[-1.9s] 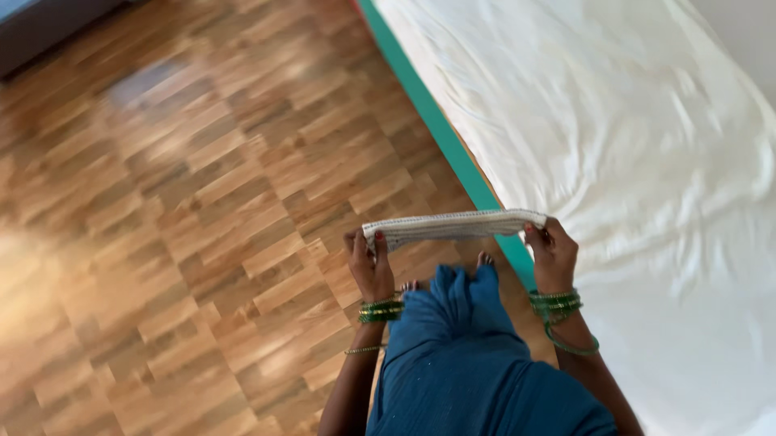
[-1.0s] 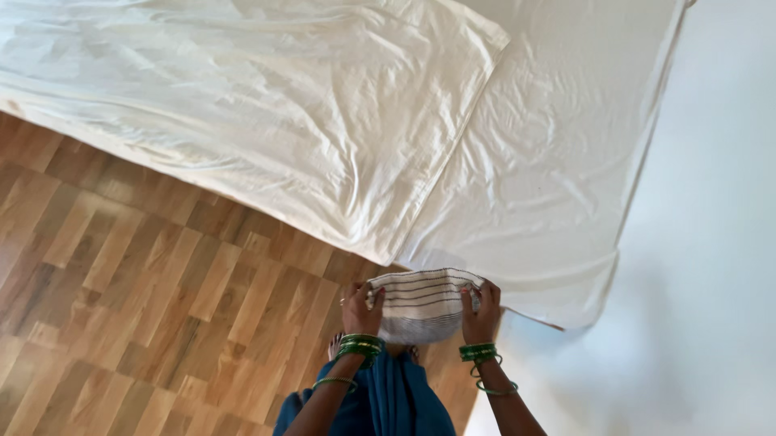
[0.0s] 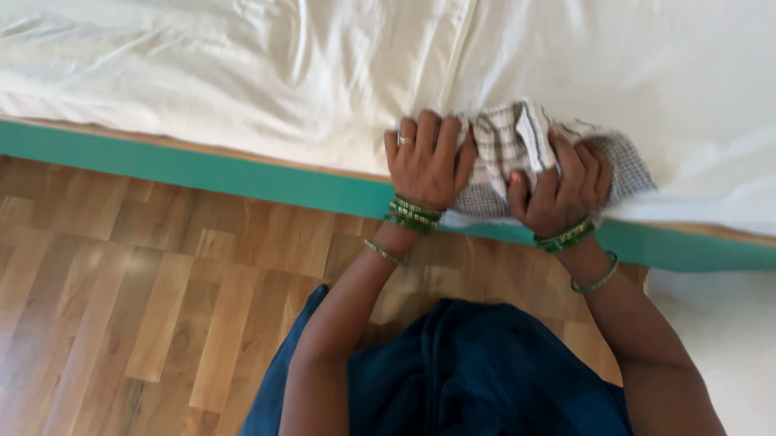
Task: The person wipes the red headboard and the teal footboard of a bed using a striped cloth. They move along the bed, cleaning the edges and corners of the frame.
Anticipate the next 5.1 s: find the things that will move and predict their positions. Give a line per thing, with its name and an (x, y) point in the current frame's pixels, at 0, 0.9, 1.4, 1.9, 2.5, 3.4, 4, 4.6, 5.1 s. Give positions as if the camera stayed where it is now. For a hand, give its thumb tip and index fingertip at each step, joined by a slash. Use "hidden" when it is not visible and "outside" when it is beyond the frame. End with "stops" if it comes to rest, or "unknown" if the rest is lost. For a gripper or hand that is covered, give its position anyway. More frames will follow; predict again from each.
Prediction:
striped cloth: (509, 157) (525, 293) (488, 226) (454, 194) (488, 196) (587, 239) (666, 224) (653, 224) (771, 231)
left hand: (466, 140)/(453, 133) (446, 234)/(417, 204) (426, 202)/(395, 190) (440, 224)/(435, 213) (484, 206)/(478, 184) (563, 242)/(563, 208) (638, 237)/(653, 208) (632, 229)/(634, 208) (732, 251)/(775, 240)
right hand: (517, 177)/(541, 162) (630, 296)/(639, 296) (549, 232)/(594, 229) (464, 217)/(462, 202) (490, 212)/(501, 201) (604, 245)/(616, 224) (669, 230)/(699, 211) (669, 231)/(689, 214) (767, 233)/outside

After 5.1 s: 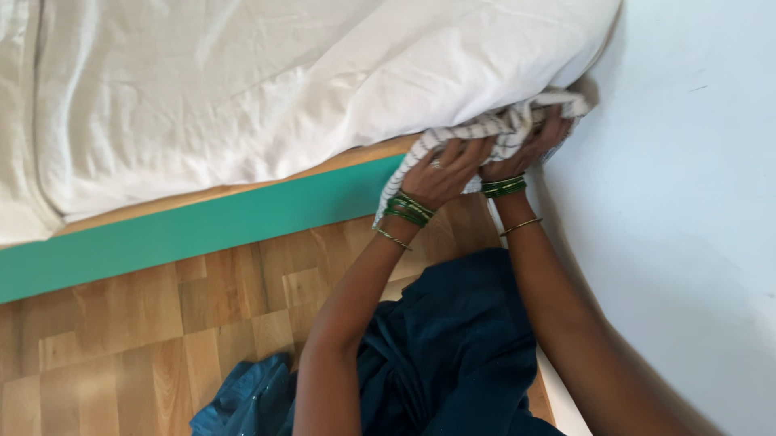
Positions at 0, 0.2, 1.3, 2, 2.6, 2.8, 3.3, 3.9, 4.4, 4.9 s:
striped cloth: (485, 131) (497, 138) (411, 152) (465, 141) (302, 183) (275, 203) (307, 232) (325, 173) (343, 225) (379, 173)
left hand: (471, 162)/(487, 138) (481, 173)/(501, 154) (394, 184)/(397, 163) (425, 179)/(449, 156) (299, 213)/(282, 188) (277, 225)/(262, 209) (294, 263)/(289, 240) (324, 191)/(312, 176) (333, 255)/(330, 230) (359, 194)/(362, 181)
right hand: (486, 133)/(537, 110) (493, 139)/(539, 118) (418, 166)/(462, 147) (504, 134)/(521, 106) (323, 184)/(329, 165) (287, 214)/(283, 197) (332, 245)/(324, 238) (340, 185)/(353, 166) (360, 235)/(349, 222) (402, 171)/(420, 153)

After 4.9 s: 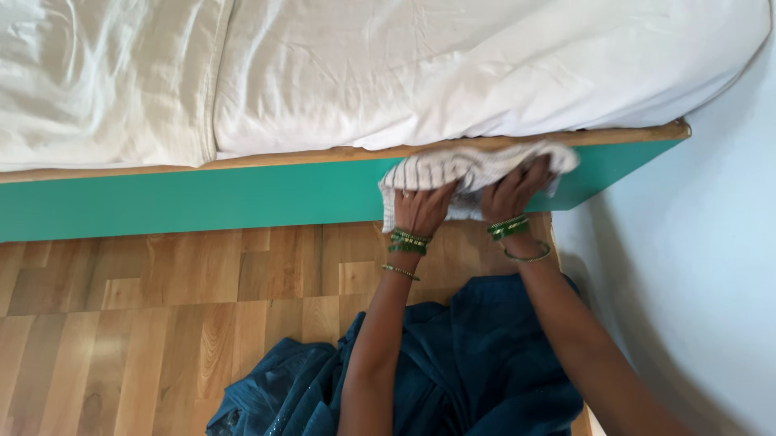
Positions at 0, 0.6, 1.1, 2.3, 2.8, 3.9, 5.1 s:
striped cloth: (473, 170) (455, 214) (473, 203) (505, 213) (462, 162) (503, 222) (565, 165)
white bedsheet: (473, 67) (473, 67) (473, 67) (473, 67) (473, 67) (424, 73) (478, 33)
left hand: (449, 186)/(455, 174) (444, 220)/(442, 209) (459, 214)/(466, 198) (480, 224)/(480, 213) (438, 186)/(436, 163) (510, 170)/(510, 149) (542, 148)/(539, 129)
right hand: (494, 172)/(519, 156) (454, 210)/(479, 189) (478, 207)/(519, 195) (512, 211)/(547, 205) (453, 179)/(473, 157) (521, 141)/(515, 130) (646, 95)/(644, 96)

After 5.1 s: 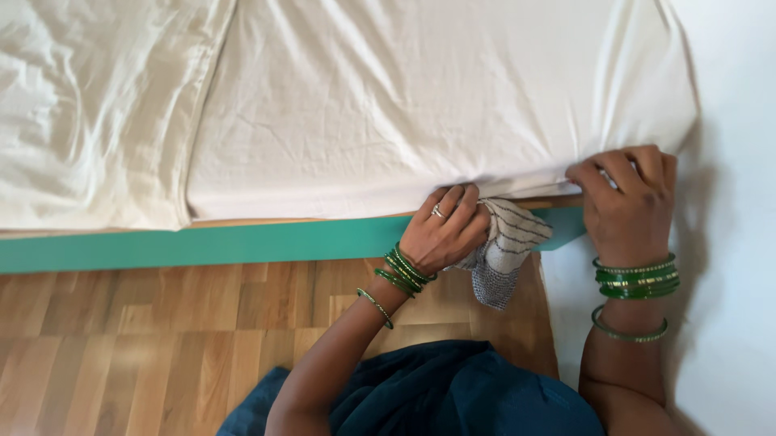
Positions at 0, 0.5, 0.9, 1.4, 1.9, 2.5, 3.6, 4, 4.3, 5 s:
striped cloth: (503, 242) (403, 251) (315, 276) (281, 284) (277, 301) (198, 301) (274, 269) (319, 260) (329, 262) (365, 247)
white bedsheet: (436, 103) (416, 103) (363, 126) (402, 96) (385, 105) (383, 119) (415, 139) (424, 137) (420, 150) (427, 136)
left hand: (483, 224)/(478, 208) (364, 230)/(362, 221) (260, 230)/(273, 221) (232, 200)/(252, 214) (234, 220)/(249, 224) (252, 234)/(241, 218) (341, 235)/(337, 212) (373, 226)/(372, 211) (388, 234)/(383, 213) (420, 233)/(419, 226)
right hand: (577, 180)/(572, 182) (413, 194)/(403, 195) (324, 228)/(315, 206) (260, 209)/(253, 207) (254, 240)/(245, 232) (285, 246)/(259, 228) (351, 248)/(343, 234) (388, 233)/(374, 209) (401, 234)/(362, 198) (431, 230)/(398, 201)

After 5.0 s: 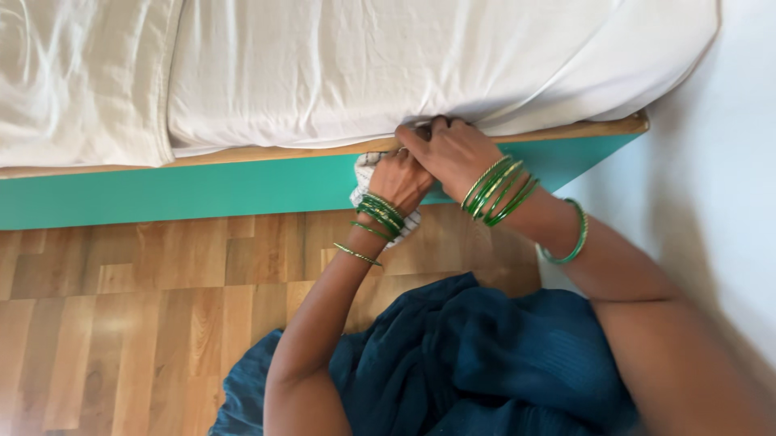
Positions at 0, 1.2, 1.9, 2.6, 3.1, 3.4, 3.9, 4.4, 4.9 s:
striped cloth: (367, 184) (398, 180) (329, 190) (248, 216) (269, 231) (219, 223) (230, 247) (156, 229) (155, 232)
white bedsheet: (430, 67) (440, 55) (415, 59) (372, 48) (346, 69) (336, 66) (308, 64) (257, 45) (292, 89)
left hand: (425, 169)/(424, 161) (459, 159)/(464, 133) (397, 157)/(393, 135) (316, 172)/(301, 142) (281, 175)/(275, 145) (269, 177)/(258, 144) (231, 180)/(199, 157) (184, 178)/(173, 158) (187, 182)/(166, 158)
right hand: (441, 160)/(407, 127) (474, 143)/(483, 119) (406, 153)/(411, 125) (333, 169)/(310, 141) (303, 179)/(270, 152) (281, 174)/(250, 145) (247, 192)/(204, 170) (175, 182)/(142, 160) (177, 181)/(154, 162)

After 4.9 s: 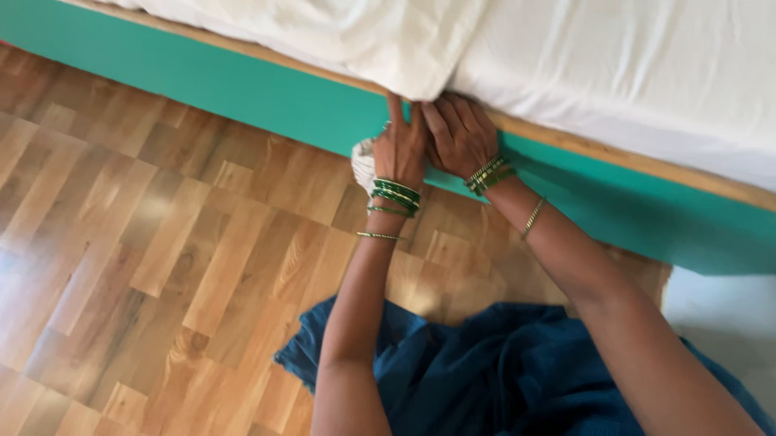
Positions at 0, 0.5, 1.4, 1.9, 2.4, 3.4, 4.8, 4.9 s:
striped cloth: (366, 165) (470, 230) (617, 200) (602, 184) (576, 168) (707, 222) (485, 191) (522, 182)
white bedsheet: (624, 79) (727, 97) stops
left hand: (417, 128)/(415, 97) (518, 137)/(481, 117) (585, 217)/(551, 185) (510, 183)/(509, 166) (543, 173)/(536, 129) (715, 235)/(760, 213) (451, 186)/(455, 167) (478, 176)/(487, 159)
right hand: (424, 125)/(425, 98) (478, 205)/(482, 189) (674, 187)/(673, 174) (669, 198)/(678, 179) (605, 178)/(627, 152) (680, 196)/(719, 188) (502, 206)/(513, 185) (549, 193)/(577, 176)

